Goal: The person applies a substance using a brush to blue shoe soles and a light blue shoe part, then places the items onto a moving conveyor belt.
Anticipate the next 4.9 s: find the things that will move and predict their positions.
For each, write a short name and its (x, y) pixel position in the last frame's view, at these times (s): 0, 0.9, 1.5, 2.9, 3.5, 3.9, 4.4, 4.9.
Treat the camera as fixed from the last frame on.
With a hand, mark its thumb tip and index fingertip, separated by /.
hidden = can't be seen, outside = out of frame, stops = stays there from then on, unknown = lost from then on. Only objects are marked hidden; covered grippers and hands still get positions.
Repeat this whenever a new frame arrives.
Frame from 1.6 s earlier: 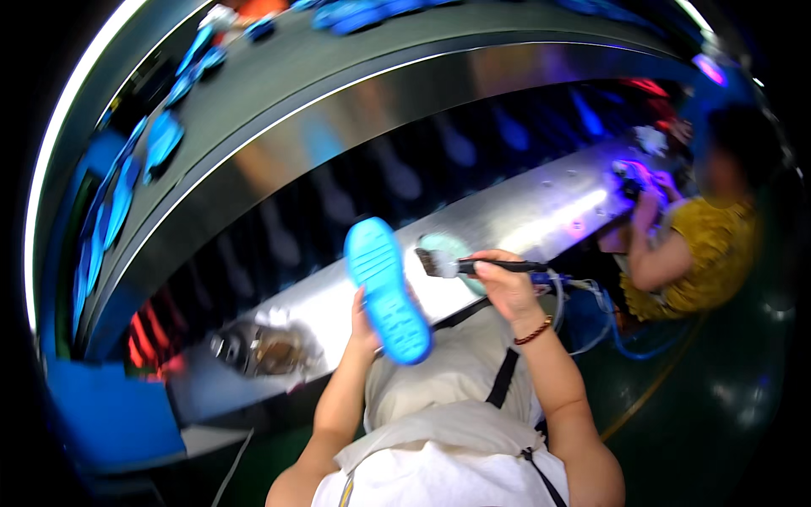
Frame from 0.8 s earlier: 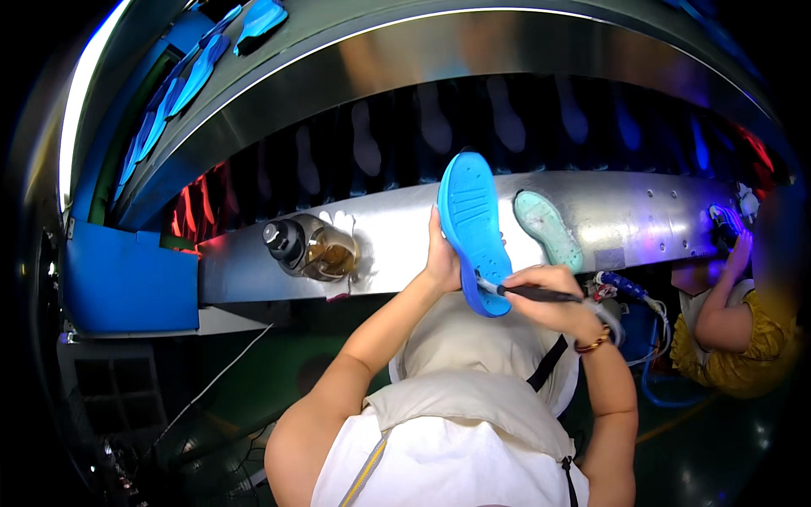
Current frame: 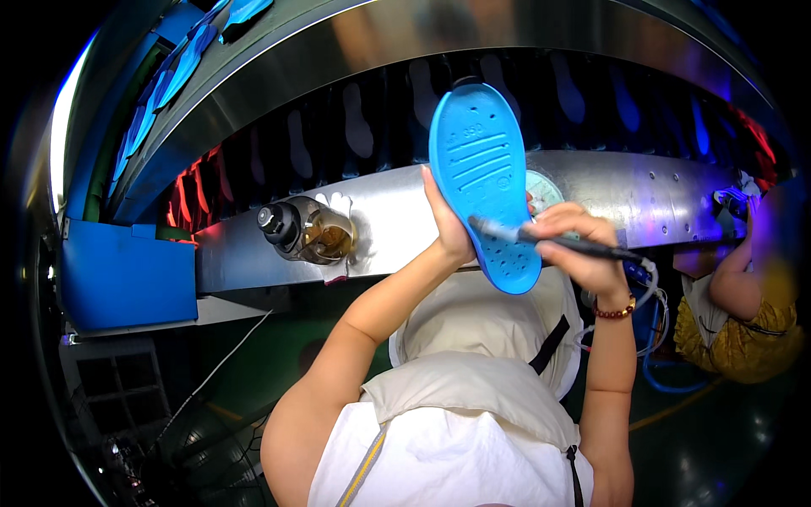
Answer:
black-handled glue brush: (551, 240) (555, 243) (566, 303) (540, 307) (544, 260) (545, 259) (540, 254) (560, 287)
blue shoe sole: (487, 188) (500, 156) (531, 232) (459, 208) (453, 169) (493, 144) (513, 139) (526, 233)
left hand: (418, 169)/(508, 167) (421, 174)/(505, 162) (506, 215)/(526, 224) (396, 164)/(471, 158) (371, 121)/(465, 112) (441, 159)/(493, 149) (449, 138)/(499, 134) (509, 195)/(524, 210)
right hand: (541, 251)/(537, 233) (557, 252)/(553, 234) (549, 312)/(537, 302) (522, 309)/(517, 297) (548, 278)/(544, 257) (531, 276)/(532, 255) (533, 278)/(530, 259) (545, 296)/(535, 283)

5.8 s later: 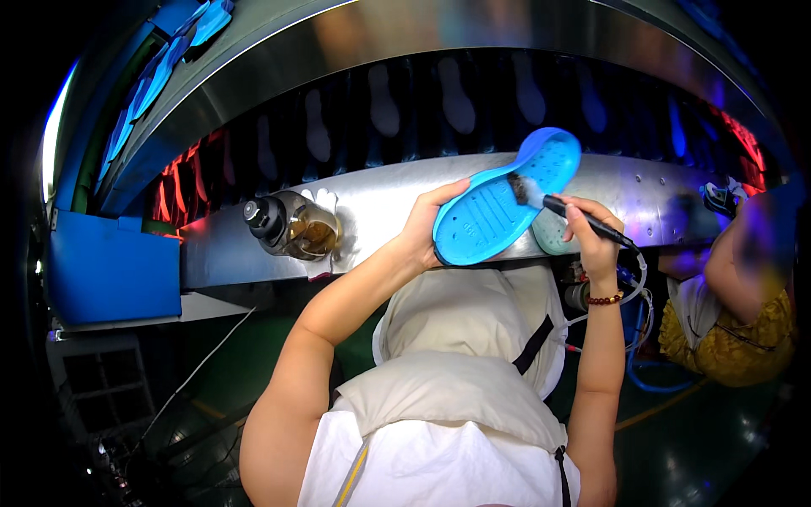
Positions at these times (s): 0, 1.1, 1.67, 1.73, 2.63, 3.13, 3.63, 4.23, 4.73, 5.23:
black-handled glue brush: (566, 210) (615, 225) (592, 222) (595, 223) (561, 222) (571, 208) (529, 241) (566, 221) (562, 274) (557, 271)
blue shoe sole: (507, 199) outside stops
blue shoe sole: hidden outside outside outside (491, 219) (515, 226) (498, 217) (510, 221) (472, 172) (470, 163)
left hand: (467, 177)/(498, 189) outside outside outside (445, 189)/(511, 205) (471, 183)/(540, 203) (455, 183)/(516, 194) (458, 174)/(528, 185) (407, 156)/(499, 151) (401, 136)/(495, 132)
right hand: (564, 211)/(557, 200) (629, 225)/(622, 224) (626, 224)/(592, 210) (629, 223)/(596, 207) (562, 227)/(556, 208) (573, 211)/(567, 197) (518, 241)/(517, 224) (555, 233)/(547, 218) (548, 271)/(542, 251) (557, 278)/(552, 260)

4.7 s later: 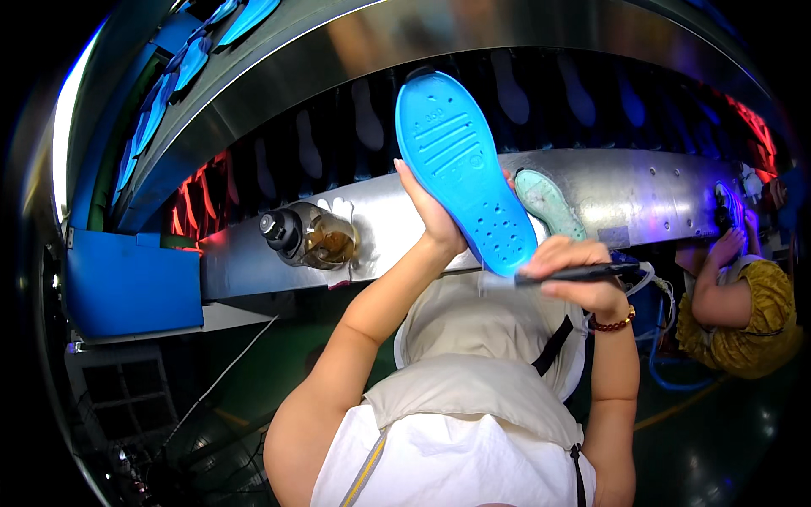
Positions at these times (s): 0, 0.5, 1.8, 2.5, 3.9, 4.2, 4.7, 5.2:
black-handled glue brush: (558, 275) (553, 272) (535, 269) (578, 289) (538, 293) (542, 308) (542, 267) (550, 257)
blue shoe sole: (464, 174) (461, 165) (508, 159) (526, 246) (475, 203) (464, 188) (476, 149) (501, 136)
left hand: (396, 162)/(490, 151) (388, 143)/(484, 132) (428, 173)/(503, 170) (501, 223)/(516, 237) (398, 156)/(495, 148) (387, 143)/(485, 133) (405, 179)/(483, 150) (418, 137)/(475, 116)
right hand: (544, 273)/(536, 252) (553, 279)/(547, 261) (527, 279)/(521, 261) (574, 301)/(558, 289) (523, 294)/(517, 277) (538, 310)/(529, 294) (548, 273)/(541, 254) (554, 281)/(548, 255)

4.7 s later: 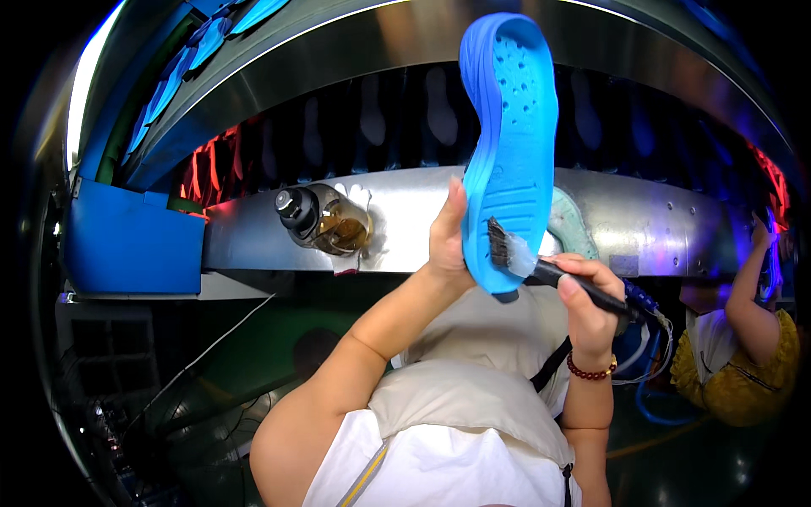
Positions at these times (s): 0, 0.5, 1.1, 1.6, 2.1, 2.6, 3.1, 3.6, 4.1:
black-handled glue brush: (558, 276) (569, 266) (582, 314) (605, 279) (617, 213) (635, 249) (630, 256) (623, 238) (629, 231)
blue shoe sole: (511, 155) (535, 146) (564, 239) (543, 248) (546, 219) outside outside stops
left hand: (440, 172)/(515, 157) (457, 134)/(513, 123) (550, 179)/(575, 205) (534, 194)/(548, 219) (506, 174)/(543, 189) outside outside outside unknown
right hand: (563, 283)/(558, 263) (570, 290)/(567, 264) (566, 320)/(556, 308) (593, 291)/(586, 274) (606, 211)/(607, 200) (664, 255)/(644, 237) (646, 255)/(632, 245) (639, 237)/(625, 227) (641, 224)/(628, 217)

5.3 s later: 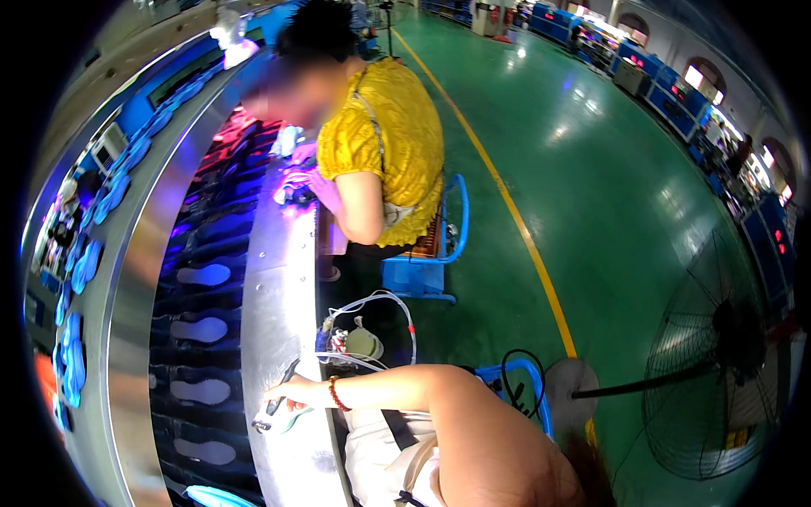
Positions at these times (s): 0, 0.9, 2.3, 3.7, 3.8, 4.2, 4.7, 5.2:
black-handled glue brush: (278, 397) (264, 427) (284, 477) (290, 467) (286, 467) (291, 453) (268, 459) (284, 481)
blue shoe sole: (222, 498) (282, 466) (257, 486) (281, 453) (284, 457) (286, 477) (273, 486) (272, 486)
left hand: (182, 405)/(193, 360) (255, 505)/(257, 454) outside/(230, 471) (255, 487)/(275, 467) (256, 487)/(278, 468) (248, 504)/(268, 484) outside/(235, 469) outside/(231, 471)
right hand: (265, 398)/(267, 403) (264, 427)/(254, 426) (296, 484)/(281, 488) (310, 475)/(296, 482) (310, 474)/(297, 481) (301, 459)/(288, 466) (274, 464)/(262, 462) (294, 487)/(281, 487)

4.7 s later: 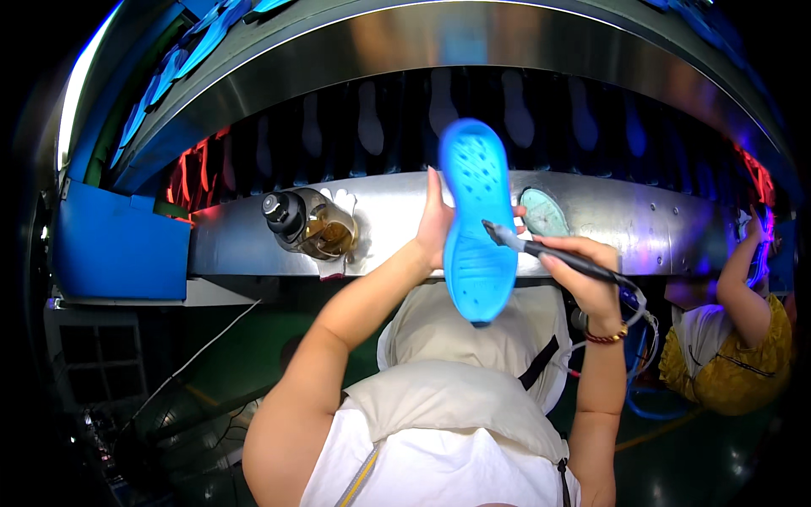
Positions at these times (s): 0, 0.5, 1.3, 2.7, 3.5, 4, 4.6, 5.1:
black-handled glue brush: (551, 253) (529, 275) (526, 302) (563, 278) (537, 208) (566, 199) (521, 225) (559, 229)
blue shoe sole: (479, 221) (483, 223) (499, 168) (511, 246) (485, 230) (501, 212) (495, 215) (487, 189)
left hand: (435, 165)/(506, 180) (426, 167)/(507, 175) (447, 177)/(499, 171) (497, 209)/(503, 224) (502, 200)/(513, 207) (481, 194)/(495, 198) (485, 200)/(502, 206) (447, 182)/(478, 186)
right hand: (546, 261)/(543, 241) (520, 287)/(519, 267) (523, 295)/(522, 279) (553, 291)/(546, 275) (521, 194)/(524, 211) (561, 177)/(557, 192) (510, 219)/(519, 202) (576, 216)/(551, 216)

